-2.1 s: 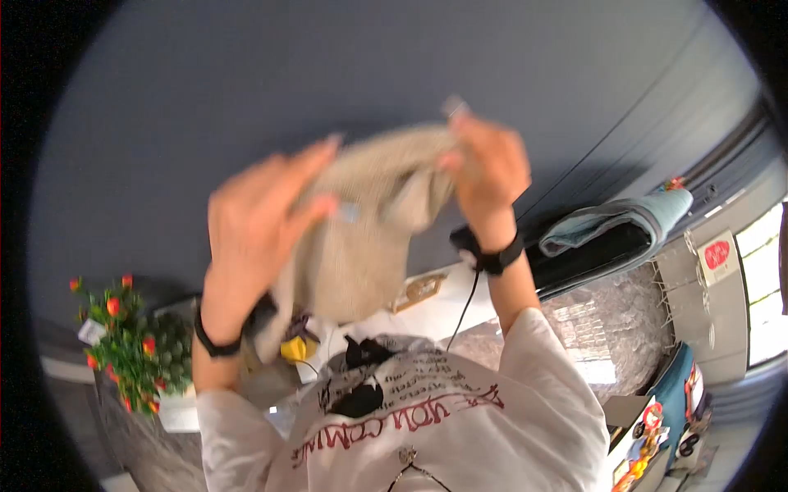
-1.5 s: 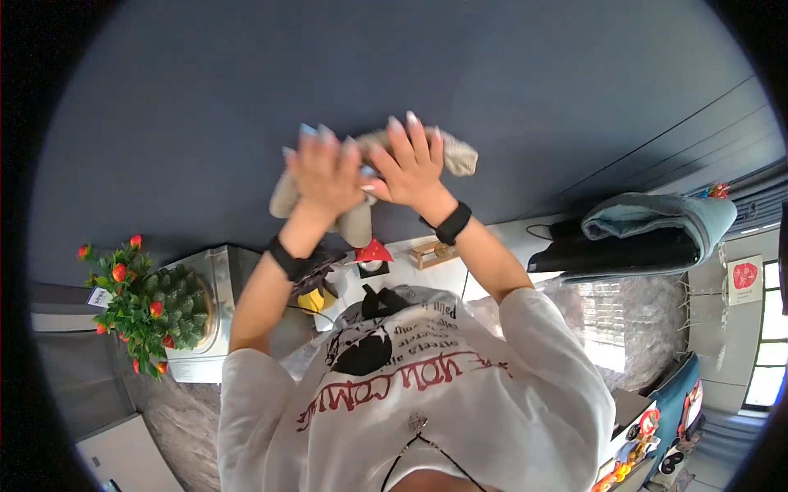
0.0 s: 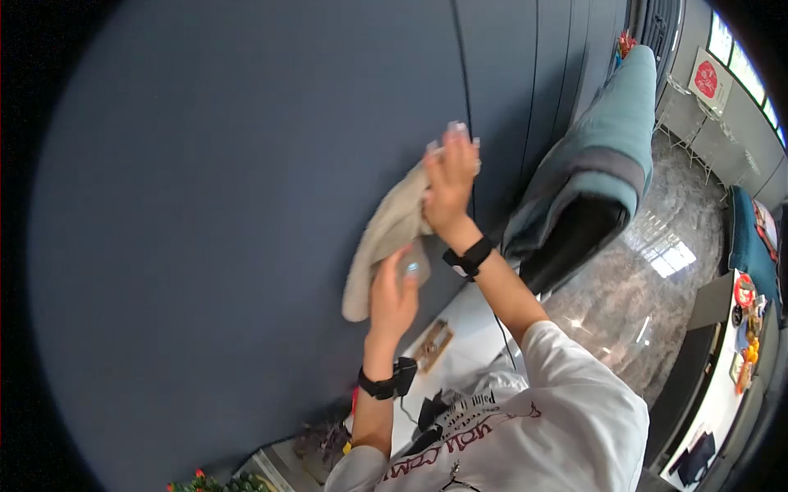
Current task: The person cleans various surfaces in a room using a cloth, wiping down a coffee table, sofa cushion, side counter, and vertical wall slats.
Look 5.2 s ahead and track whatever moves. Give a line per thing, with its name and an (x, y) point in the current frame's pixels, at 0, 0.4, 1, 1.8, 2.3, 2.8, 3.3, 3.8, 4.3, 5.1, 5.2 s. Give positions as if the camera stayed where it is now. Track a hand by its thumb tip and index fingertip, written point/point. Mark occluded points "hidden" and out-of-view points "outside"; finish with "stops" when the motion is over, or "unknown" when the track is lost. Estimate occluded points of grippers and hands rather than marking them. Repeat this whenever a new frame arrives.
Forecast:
beige cleaning cloth: (394, 228) (471, 200) (449, 256) (433, 301) (472, 229) (456, 286) (410, 267) (162, 363) (306, 384) (427, 296) (414, 302)
left hand: (408, 269)/(404, 245) (483, 217)/(472, 203) (462, 264)/(463, 248) (443, 302)/(443, 299) (478, 232)/(481, 229) (466, 283)/(468, 287) (405, 291)/(408, 274) (205, 403)/(208, 353) (305, 404)/(311, 387) (392, 331)/(411, 306) (389, 331)/(409, 312)
right hand: (426, 183)/(425, 140) (503, 170)/(500, 158) (490, 218)/(471, 219) (461, 273)/(443, 272) (506, 199)/(487, 194) (482, 264)/(468, 268) (455, 225)/(456, 214) (170, 397)/(125, 362) (302, 405)/(287, 411) (438, 312)/(435, 310) (422, 324)/(413, 324)

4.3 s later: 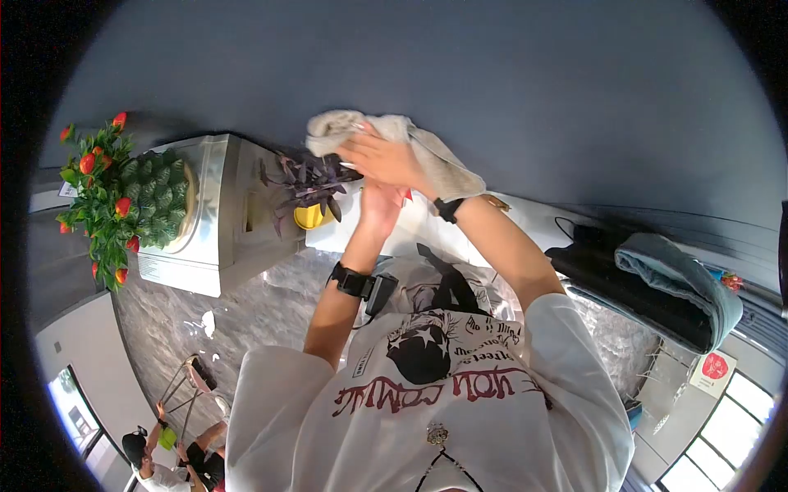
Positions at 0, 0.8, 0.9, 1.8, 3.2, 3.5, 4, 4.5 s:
beige cleaning cloth: (396, 141) (533, 187) (527, 182) (296, 399) (154, 260) (144, 245) (146, 239) (156, 265)
left hand: (368, 158)/(388, 145) (487, 176)/(515, 178) (484, 172)/(510, 179) (306, 429)/(288, 402) (151, 252)/(146, 230) (142, 217)/(146, 196) (142, 220)/(142, 197) (159, 284)/(149, 256)
right hand: (365, 156)/(341, 148) (523, 203)/(522, 200) (517, 202)/(511, 193) (322, 402)/(308, 378) (166, 296)/(152, 270) (146, 269)/(137, 244) (147, 259)/(138, 242) (164, 286)/(154, 276)

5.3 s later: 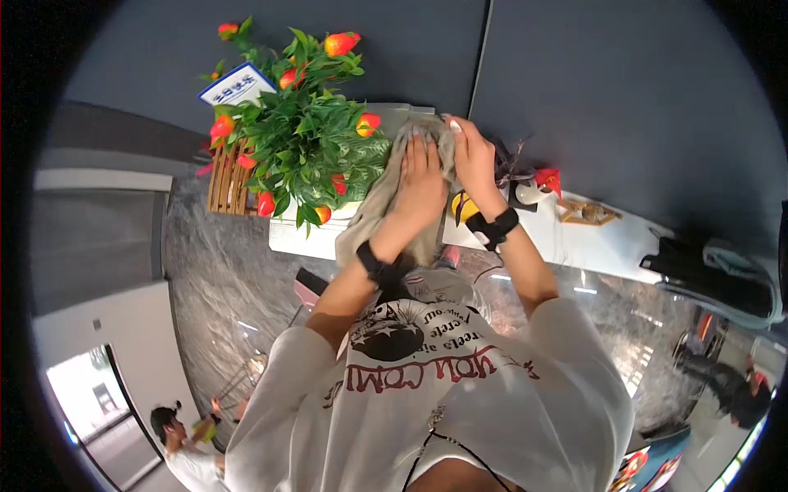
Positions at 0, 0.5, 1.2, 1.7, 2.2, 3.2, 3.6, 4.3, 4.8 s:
beige cleaning cloth: (400, 191) (387, 203) (293, 233) (283, 219) (314, 239) (333, 242) (328, 245) (230, 269) (219, 236)
left hand: (442, 171)/(431, 136) (424, 201)/(428, 165) (302, 254)/(308, 229) (284, 240)/(285, 216) (282, 198)/(259, 159) (300, 219)/(286, 187) (300, 243)/(294, 216) (219, 278)/(213, 267) (204, 249)/(202, 239)
right hand: (456, 128)/(453, 118) (451, 151)/(448, 136) (309, 254)/(301, 230) (284, 230)/(274, 211) (388, 226)/(396, 207) (409, 229)/(414, 197) (365, 253)/(368, 213) (258, 260)/(242, 243) (239, 218)/(239, 209)

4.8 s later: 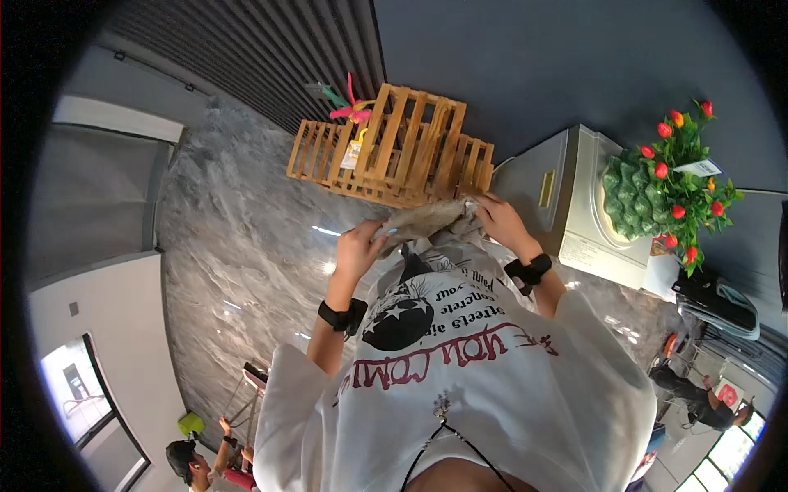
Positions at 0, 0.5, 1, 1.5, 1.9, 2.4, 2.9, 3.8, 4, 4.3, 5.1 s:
beige cleaning cloth: (427, 221) (422, 137) (415, 142) (420, 147) (418, 140) (419, 146) (423, 151) (427, 123) (419, 127) (419, 131) (413, 130)
left hand: (386, 235)/(383, 220) (414, 112)/(407, 85) (420, 139)/(422, 111) (405, 169)/(418, 143) (419, 139)/(424, 110) (418, 147)/(425, 118) (405, 153)/(410, 133) (387, 80)/(392, 63) (413, 100)/(413, 79) (419, 126)/(417, 100) (399, 162)/(405, 137)
right hand: (478, 207)/(470, 194) (470, 111)/(492, 105) (453, 118)/(457, 139) (442, 174)/(460, 169) (434, 149)/(465, 130) (445, 145)/(472, 134) (458, 175)/(479, 176) (488, 100)/(501, 110) (455, 110)/(486, 99) (438, 128)/(477, 119) (419, 137)/(432, 112)

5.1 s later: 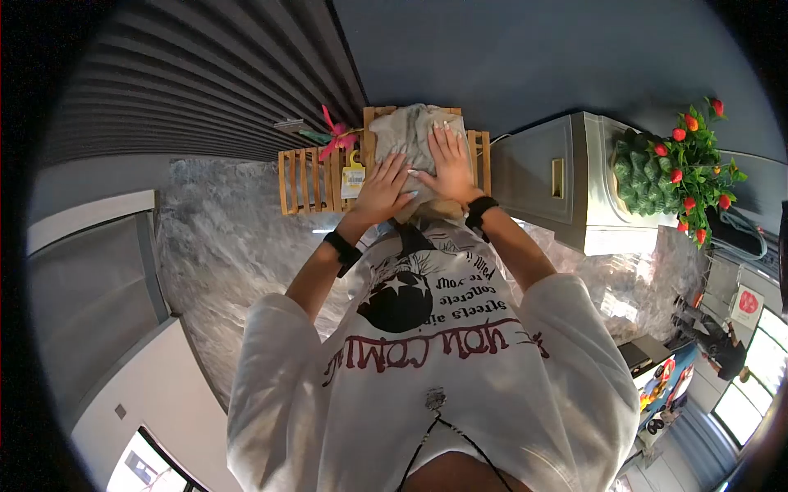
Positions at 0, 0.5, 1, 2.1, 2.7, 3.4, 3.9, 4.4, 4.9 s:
beige cleaning cloth: (416, 154) (414, 173) (395, 167) (268, 200) (121, 129) (166, 9) (283, 80) outside (271, 47)
left hand: (411, 191)/(409, 163) (396, 193)/(382, 163) (400, 194)/(356, 146) (240, 216)/(235, 204) (127, 163)/(117, 123) (187, 27)/outside (274, 108)/(272, 85) (229, 16)/outside (269, 79)/(263, 44)
right hand: (425, 160)/(432, 131) (434, 216)/(420, 197) (419, 158)/(409, 131) (292, 199)/(320, 195) (137, 102)/(120, 70) unknown

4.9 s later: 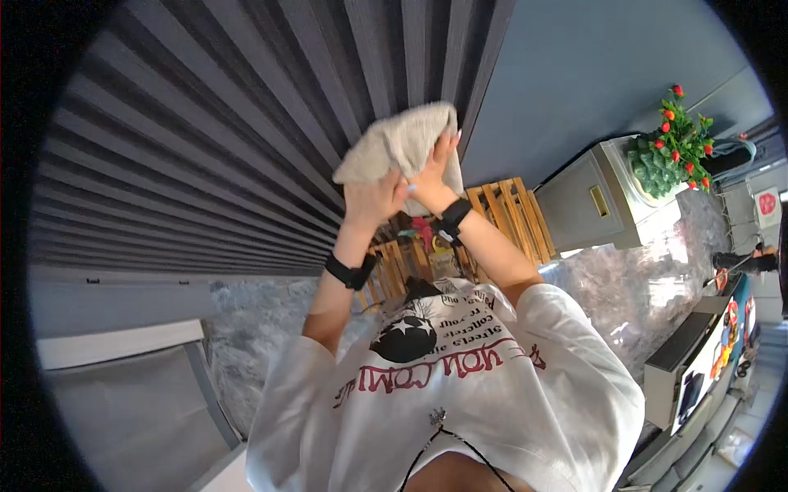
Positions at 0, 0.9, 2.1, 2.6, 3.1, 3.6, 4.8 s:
beige cleaning cloth: (400, 148) (300, 160) (242, 210) (230, 217) (204, 228) (186, 237) (220, 252)
left hand: (410, 176)/(396, 144) (326, 213)/(268, 183) (99, 411)/(118, 415) (114, 392)/(123, 389) (126, 381)/(134, 393) (146, 313)/(143, 285) (210, 293)/(213, 283)
right hand: (385, 164)/(396, 130) (302, 205)/(287, 176) (219, 214)/(232, 188) (212, 230)/(219, 199) unknown

